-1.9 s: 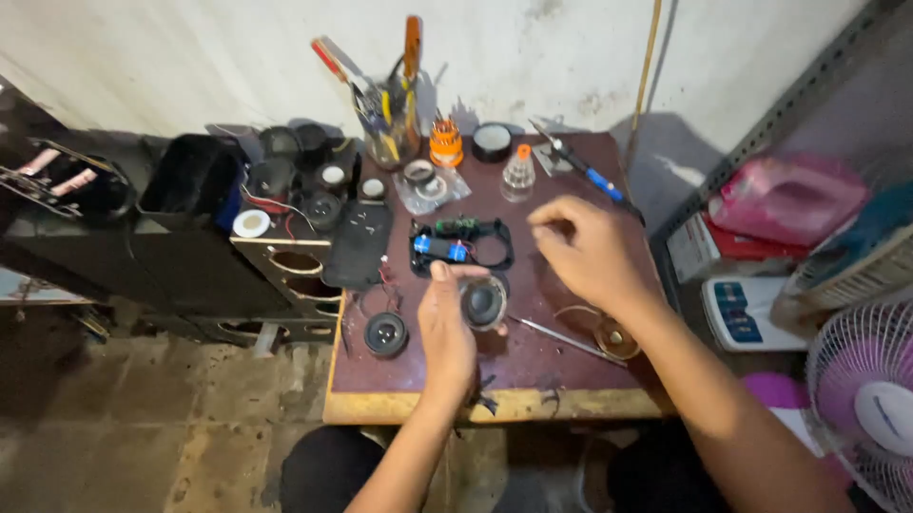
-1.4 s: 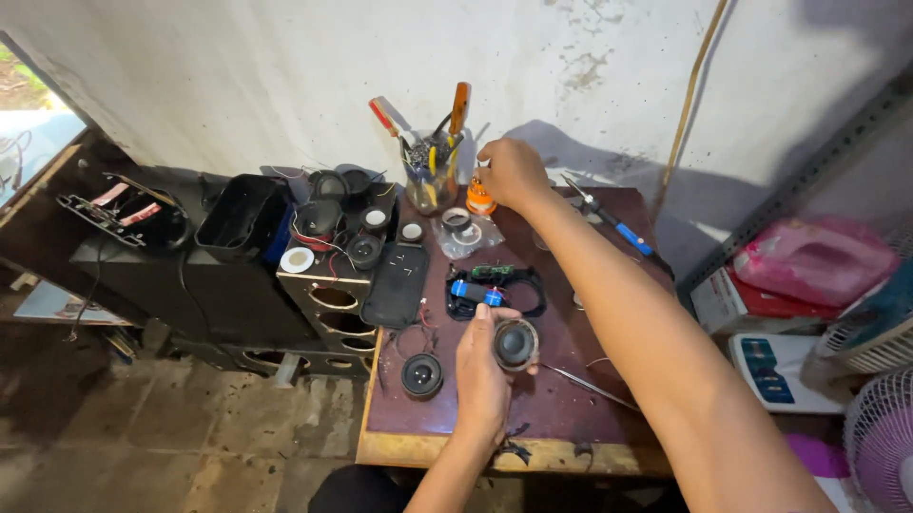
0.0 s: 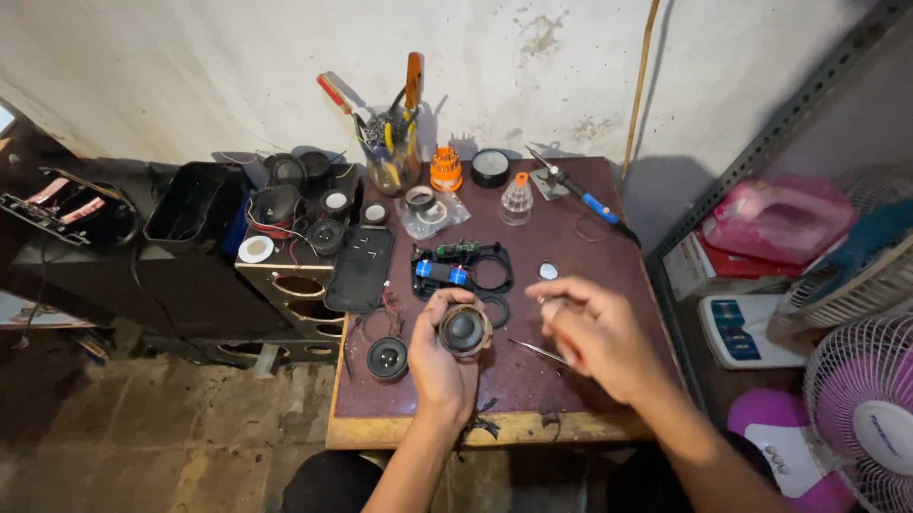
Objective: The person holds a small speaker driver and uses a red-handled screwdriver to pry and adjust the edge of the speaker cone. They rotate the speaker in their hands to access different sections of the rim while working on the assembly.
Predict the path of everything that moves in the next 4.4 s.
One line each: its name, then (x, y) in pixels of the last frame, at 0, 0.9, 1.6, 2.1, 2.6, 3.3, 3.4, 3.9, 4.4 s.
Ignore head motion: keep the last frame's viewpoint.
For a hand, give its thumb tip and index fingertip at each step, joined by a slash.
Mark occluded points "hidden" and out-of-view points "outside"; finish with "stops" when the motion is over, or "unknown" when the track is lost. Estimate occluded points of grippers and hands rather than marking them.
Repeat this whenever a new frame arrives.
small speaker driver with worn metal rim: (462, 329) (474, 337) (481, 343) (484, 344) (487, 345) (485, 341) (485, 342) (488, 349) (492, 350)
red-handled screwdriver: (551, 309) (508, 334) (512, 337) (514, 339) (516, 339) (516, 337) (517, 337) (520, 344) (521, 344)
left hand: (444, 303)/(468, 301) (451, 314)/(477, 313) (451, 316)/(477, 321) (460, 315)/(485, 326) (465, 315)/(490, 326) (459, 313)/(483, 323) (458, 313)/(481, 323) (458, 316)/(481, 327) (464, 318)/(486, 331)
right hand: (549, 310)/(535, 292) (514, 337)/(498, 323) (513, 338)/(503, 329) (515, 340)/(509, 335) (515, 337)/(512, 333) (514, 336)/(504, 323) (515, 337)/(503, 320) (521, 345)/(509, 332) (521, 345)/(517, 338)

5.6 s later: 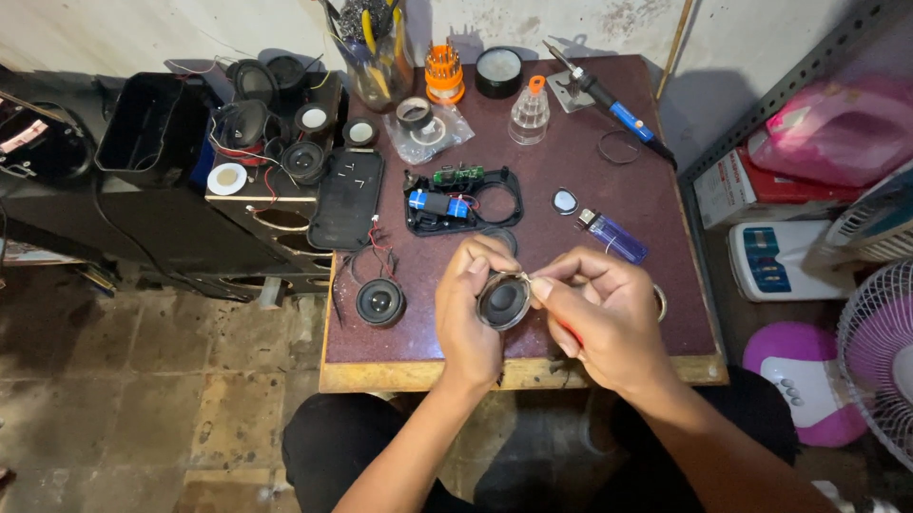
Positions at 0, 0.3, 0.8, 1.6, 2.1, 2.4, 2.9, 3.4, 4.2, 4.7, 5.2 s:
small speaker driver with worn metal rim: (504, 301) (491, 293) (498, 296) (502, 298) (507, 299) (510, 299) (512, 300) (508, 294) (508, 287) (517, 291) (530, 294)
red-handled screwdriver: (556, 316) (539, 284) (537, 286) (540, 291) (541, 289) (544, 290) (545, 288) (547, 286) (562, 270) (586, 279) (585, 272)
left hand: (480, 260)/(511, 275) (464, 258)/(495, 269) (466, 257)/(494, 271) (477, 259)/(504, 276) (485, 256)/(512, 278) (493, 255)/(519, 277) (498, 256)/(526, 277) (492, 250)/(524, 269) (467, 243)/(511, 248) (479, 247)/(518, 242) (502, 253)/(535, 246)
right hand: (539, 287)/(535, 286) (543, 287)/(532, 275) (538, 292)/(522, 272) (538, 292)/(524, 277) (539, 292)/(525, 279) (544, 293)/(530, 282) (542, 287)/(532, 286) (547, 287)/(532, 281) (560, 266)/(551, 264) (539, 276)/(542, 264) (548, 272)/(551, 266)

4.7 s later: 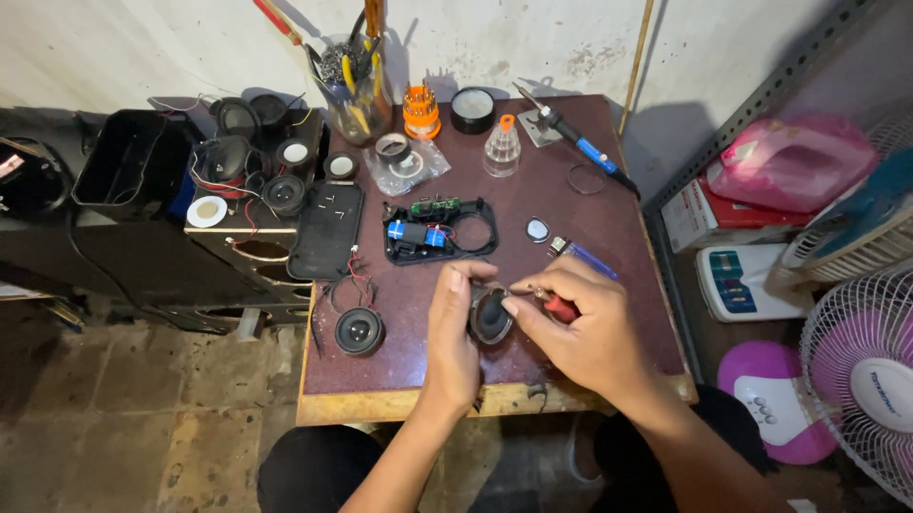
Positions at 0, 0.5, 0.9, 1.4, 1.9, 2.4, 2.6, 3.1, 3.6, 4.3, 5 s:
small speaker driver with worn metal rim: (491, 316) (503, 319) (505, 314) (507, 318) (477, 305) (458, 303) (455, 307) (456, 311) (460, 324) (469, 330) (476, 337)
red-handled screwdriver: (555, 304) (554, 297) (539, 304) (538, 310) (551, 298) (557, 326) (540, 355) (539, 310) (533, 340) stops
left hand: (454, 275)/(492, 269) (474, 281)/(507, 273) (478, 281)/(500, 270) (498, 280)/(500, 273) (508, 282)/(489, 276) (406, 257)/(462, 271) (396, 259)/(452, 270) (404, 268)/(450, 274) (436, 295)/(456, 289) (448, 291)/(467, 295) (459, 300)/(483, 303)
right hand: (511, 301)/(514, 290) (520, 297)/(523, 292) (525, 295)/(523, 292) (527, 308)/(532, 301) (538, 296)/(542, 295) (533, 338)/(549, 349) (524, 371)/(537, 362) (538, 310)/(516, 306) (504, 327)/(493, 313) (507, 323)/(498, 314) (510, 323)/(504, 318)

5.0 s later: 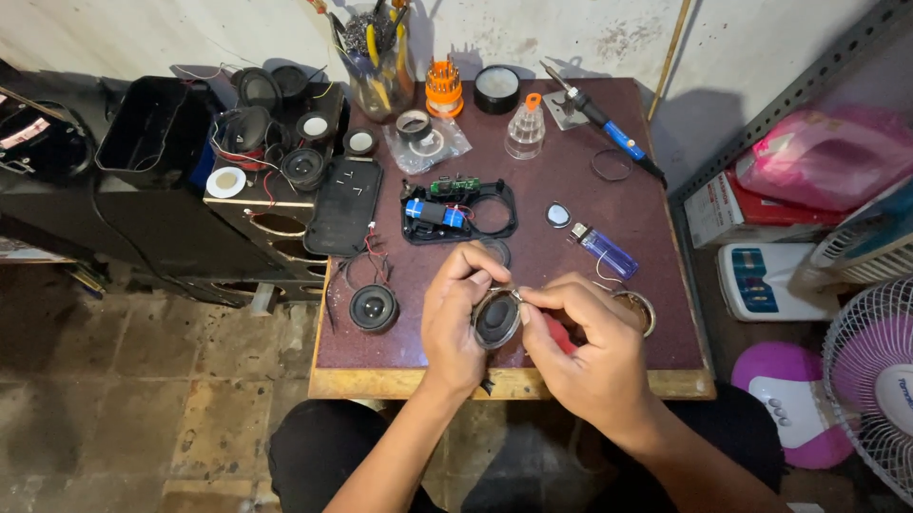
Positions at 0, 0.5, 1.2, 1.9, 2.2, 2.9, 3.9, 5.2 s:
left hand: (480, 279)/(504, 283) (489, 278)/(514, 289) (432, 262)/(488, 282) (450, 258)/(497, 292) (453, 258)/(497, 289) (424, 256)/(477, 287) (458, 261)/(481, 294) (444, 256)/(474, 286)
right hand: (531, 306)/(525, 299) (533, 306)/(528, 302) (520, 306)/(512, 297) (523, 304)/(514, 305) (526, 306)/(516, 305) (521, 311)/(510, 303) (525, 312)/(504, 290) (528, 314)/(516, 298)

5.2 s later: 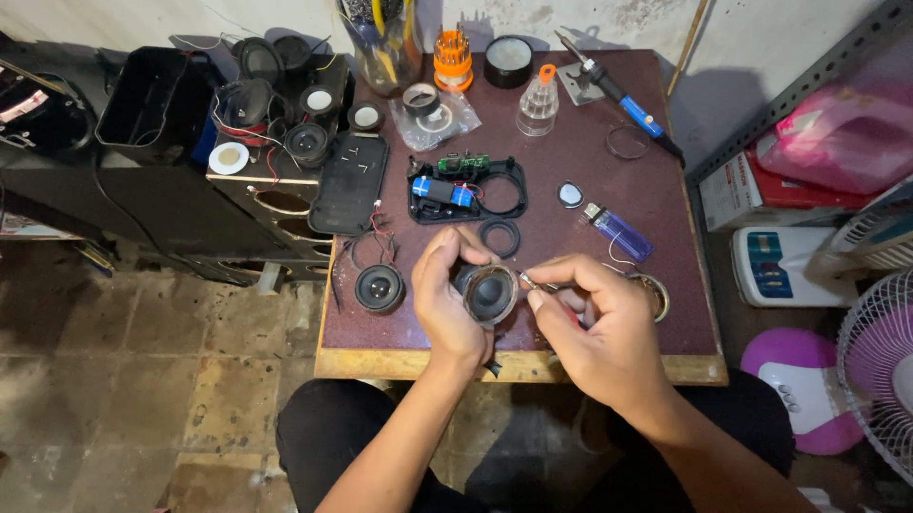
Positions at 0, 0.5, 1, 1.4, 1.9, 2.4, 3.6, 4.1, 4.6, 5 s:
left hand: (452, 236)/(482, 267) (454, 241)/(486, 271) (469, 245)/(488, 276) (484, 248)/(495, 279) (468, 240)/(494, 269) (465, 242)/(491, 271) (477, 248)/(490, 277) (462, 240)/(492, 270) (484, 246)/(498, 278) (485, 247)/(498, 277)

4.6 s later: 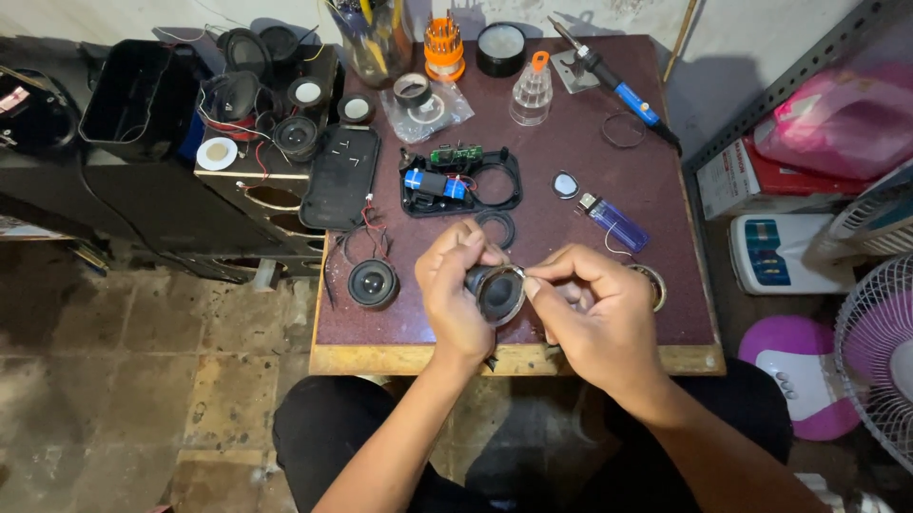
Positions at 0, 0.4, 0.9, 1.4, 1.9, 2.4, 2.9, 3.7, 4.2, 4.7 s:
small speaker driver with worn metal rim: (498, 294) (497, 295) (495, 294) (501, 297) (497, 294) (494, 292) (505, 301) (513, 299) (500, 293) (477, 289)
red-handled screwdriver: (545, 292) (542, 293) (544, 294) (545, 294) (552, 291) (573, 286) (572, 283) (556, 291) (581, 265) (574, 325)
left hand: (476, 239)/(491, 272) (478, 240)/(492, 271) (465, 236)/(489, 270) (490, 248)/(489, 279) (472, 237)/(495, 268) (461, 227)/(492, 263) (490, 232)/(521, 272) (499, 228)/(516, 272) (470, 225)/(511, 263) (418, 211)/(476, 256)
right hand: (539, 289)/(529, 281) (538, 285)/(528, 274) (540, 286)/(527, 279) (540, 287)/(527, 279) (544, 287)/(533, 276) (538, 285)/(538, 258) (532, 284)/(531, 276) (540, 275)/(549, 291) (554, 265)/(558, 289) (552, 334)/(585, 341)

